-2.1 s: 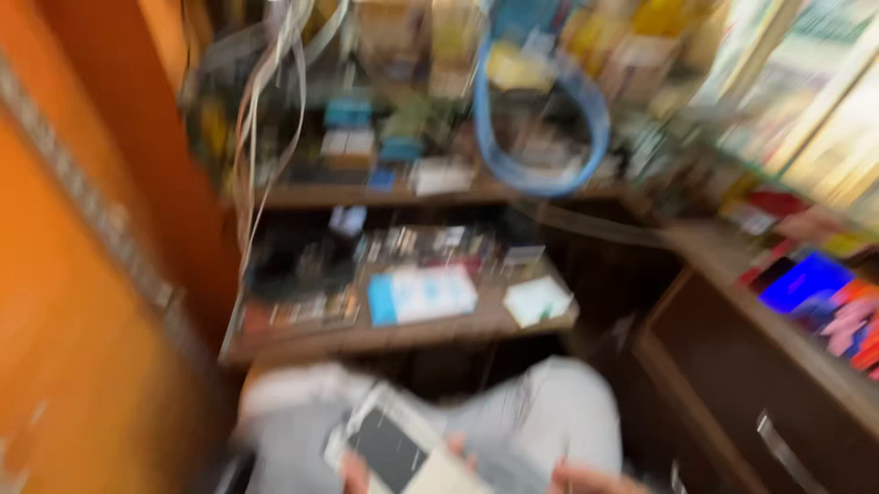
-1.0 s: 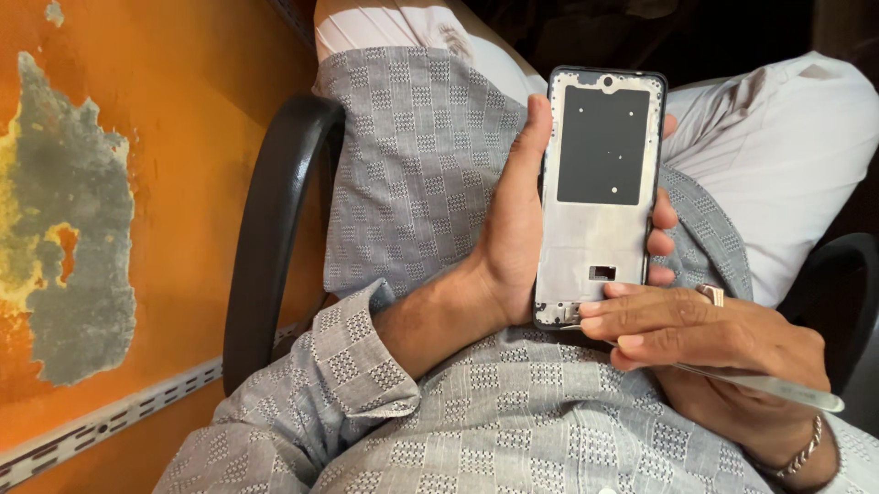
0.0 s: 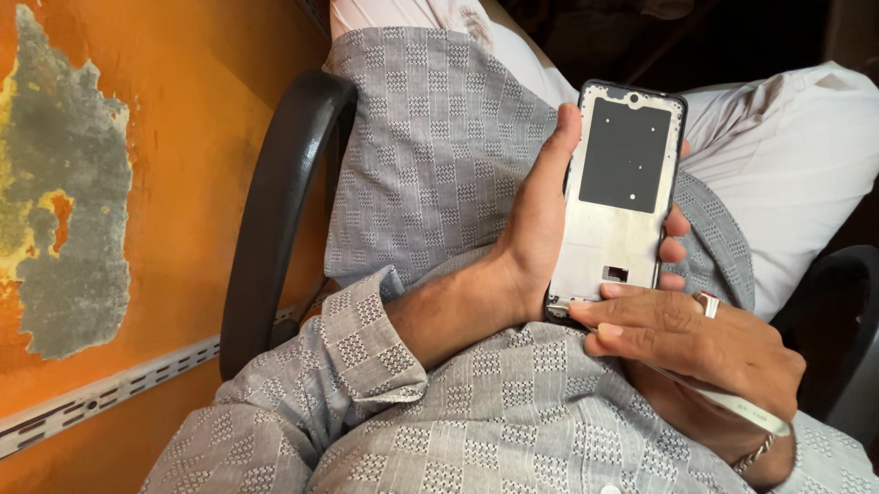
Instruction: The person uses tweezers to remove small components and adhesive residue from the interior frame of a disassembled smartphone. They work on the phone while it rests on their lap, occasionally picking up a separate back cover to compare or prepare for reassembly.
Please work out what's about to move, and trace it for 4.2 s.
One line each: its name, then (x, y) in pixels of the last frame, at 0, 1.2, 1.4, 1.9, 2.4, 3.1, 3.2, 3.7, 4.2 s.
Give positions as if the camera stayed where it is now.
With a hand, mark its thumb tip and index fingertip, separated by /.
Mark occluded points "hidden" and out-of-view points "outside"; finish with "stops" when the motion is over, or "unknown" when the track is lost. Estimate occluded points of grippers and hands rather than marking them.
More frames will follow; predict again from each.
silver and black smartphone frame: (617, 207) (640, 196) (651, 186) (683, 187) (665, 199) (666, 205) (675, 197) (653, 175) (639, 161)
curved metal tweezers: (680, 380) (699, 356) (698, 394) (727, 390) (719, 394) (708, 396) (712, 372) (790, 458) (669, 383)
left hand: (558, 106)/(686, 146) (577, 86)/(707, 139) (590, 71)/(732, 129) (615, 63)/(772, 129) (610, 77)/(778, 137) (624, 74)/(778, 148) (626, 76)/(771, 151) (578, 55)/(757, 89) (531, 53)/(727, 56)
right hand: (603, 349)/(611, 326) (629, 326)/(625, 315) (620, 341)/(634, 331) (657, 328)/(661, 298) (665, 334)/(664, 327) (654, 344)/(662, 337) (672, 327)/(673, 311) (678, 417)/(729, 377) (617, 350)/(651, 314)

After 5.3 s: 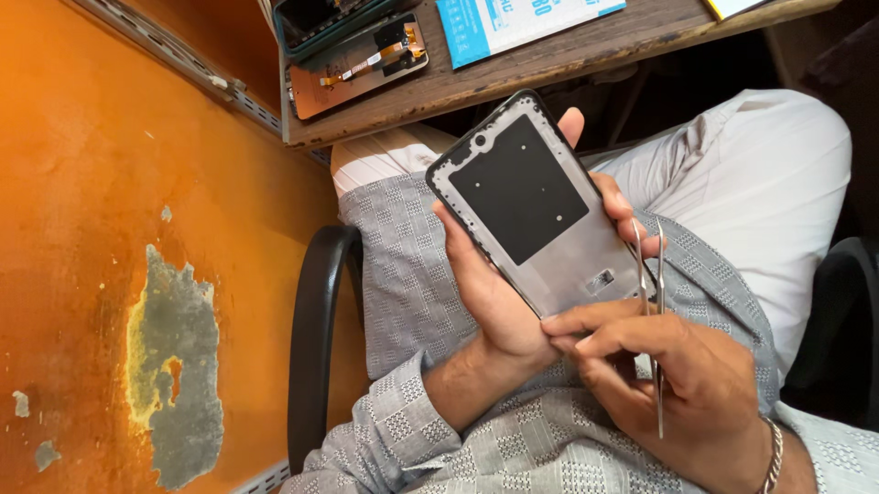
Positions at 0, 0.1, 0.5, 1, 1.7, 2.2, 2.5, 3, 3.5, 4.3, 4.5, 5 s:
silver and black smartphone frame: (545, 229) (548, 232) (522, 224) (514, 220) (509, 228) (503, 220) (502, 210) (522, 209) (499, 216) (505, 222) stops
curved metal tweezers: (654, 329) (654, 328) (652, 343) (663, 334) (653, 331) (635, 318) (661, 367) (717, 347) (780, 324) (733, 360) (722, 361) (714, 359)
left hand: (424, 207)/(568, 138) (427, 211)/(572, 141) (405, 217)/(533, 134) (384, 244)/(516, 134) (373, 264)/(511, 142) (377, 263)/(511, 134) (390, 208)/(516, 124) (407, 180)/(534, 115) (392, 189)/(513, 114) (396, 194)/(527, 140) (398, 193)/(529, 144) (401, 194)/(527, 149)
right hand: (577, 366)/(602, 339) (576, 351)/(597, 329) (587, 365)/(607, 356) (595, 350)/(615, 350) (596, 350)/(614, 349) (596, 354)/(614, 355) (610, 341)/(629, 340) (622, 386)/(654, 374) (669, 330)/(682, 306) (663, 313)/(686, 285) (652, 315)/(674, 292) (646, 317)/(665, 290)

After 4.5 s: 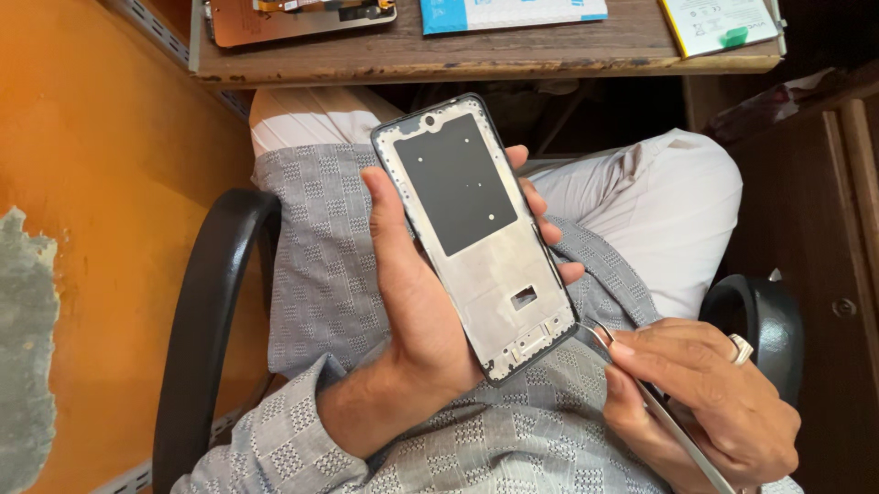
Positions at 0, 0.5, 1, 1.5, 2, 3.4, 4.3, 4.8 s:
curved metal tweezers: (662, 414) (656, 411) (654, 413) (642, 393) (656, 385) (667, 400) (661, 391) (650, 396)
left hand: (359, 179)/(518, 156) (362, 180)/(515, 161) (369, 184)/(517, 168) (362, 182)/(513, 160) (346, 190)/(505, 153) (343, 199)/(515, 162) (352, 204)/(517, 164) (350, 198)/(514, 163)
right hand: (600, 357)/(629, 339) (594, 357)/(621, 336) (589, 347)/(610, 330) (588, 341)/(604, 323) (599, 330)/(617, 315) (602, 339)/(623, 324) (614, 349)/(613, 328) (601, 336)/(609, 326)

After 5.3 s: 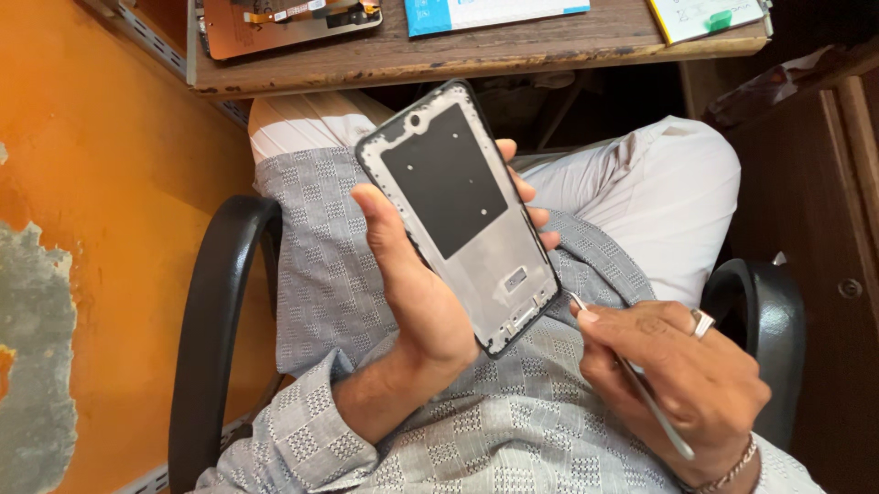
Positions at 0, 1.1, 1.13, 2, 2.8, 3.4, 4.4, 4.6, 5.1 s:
silver and black smartphone frame: (461, 222) (468, 223) (468, 225) (468, 225) (468, 223) (485, 229) (468, 230) stops
curved metal tweezers: (630, 373) (640, 367) (640, 367) (628, 393) (636, 401) (663, 387) (659, 403) (658, 400) (650, 399)
left hand: (348, 193)/(499, 148) (359, 197)/(506, 151) (359, 196)/(506, 150) (359, 201)/(502, 151) (351, 191)/(510, 156) (360, 192)/(533, 165) (349, 180)/(509, 150) (352, 179)/(506, 152) (358, 177)/(511, 155)
right hand: (577, 325)/(587, 311) (597, 330)/(597, 311) (596, 331)/(596, 310) (583, 349)/(587, 341) (573, 346)/(587, 337) (570, 378)/(591, 377) (605, 343)/(614, 314) (612, 336)/(613, 306) (602, 333)/(608, 310)

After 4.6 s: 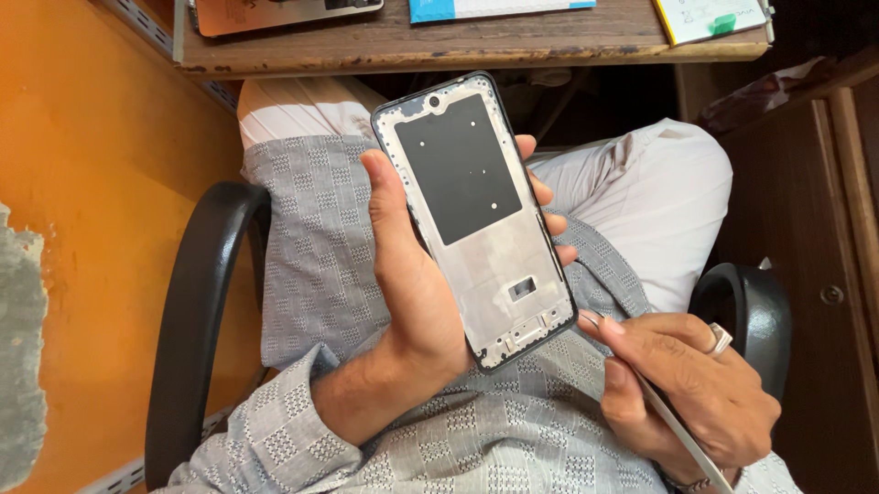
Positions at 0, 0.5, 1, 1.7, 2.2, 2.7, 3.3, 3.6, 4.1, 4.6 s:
silver and black smartphone frame: (477, 224) (479, 223) (480, 223) (470, 223) (475, 220) (489, 231) (493, 234) (491, 230) (451, 449) (454, 467)
curved metal tweezers: (661, 405) (652, 404) (653, 401) (638, 394) (774, 390) (695, 385) (769, 332) (720, 359) hidden hidden
left hand: (357, 163)/(518, 144) (363, 163)/(524, 148) (365, 163)/(523, 147) (357, 166)/(516, 145) (365, 161)/(516, 148) (384, 163)/(536, 160) (384, 154)/(546, 160) (380, 160)/(545, 160) (400, 435)/(466, 394) (409, 473)/(456, 437)
right hand: (615, 338)/(619, 308) (604, 335)/(613, 312) (612, 334)/(612, 310) (599, 321)/(598, 302) (728, 355)/(731, 296) (583, 362)/(603, 344) (763, 314)/(717, 310) (847, 397)/(685, 282) (585, 399)/(569, 370) (525, 424)/(523, 392)

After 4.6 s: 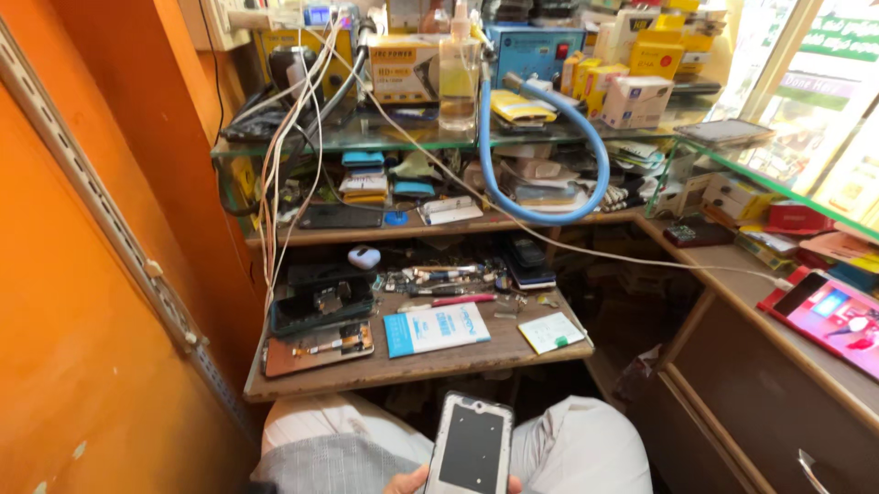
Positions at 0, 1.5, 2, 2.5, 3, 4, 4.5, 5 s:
silver and black smartphone frame: (468, 460) (611, 278) (611, 288) (609, 292) (609, 291) (609, 299) (610, 301) (605, 295)
left hand: (424, 459)/(472, 431) (583, 221)/(645, 262) (589, 228)/(650, 272) (589, 238)/(637, 287) (590, 236)/(638, 286) (591, 244)/(640, 296) (591, 247)/(628, 296) (583, 239)/(619, 282)
right hand: (573, 415)/(573, 384) (558, 410)/(570, 393) (562, 409)/(574, 401) (562, 409)/(577, 408) (555, 411)/(570, 404) stops

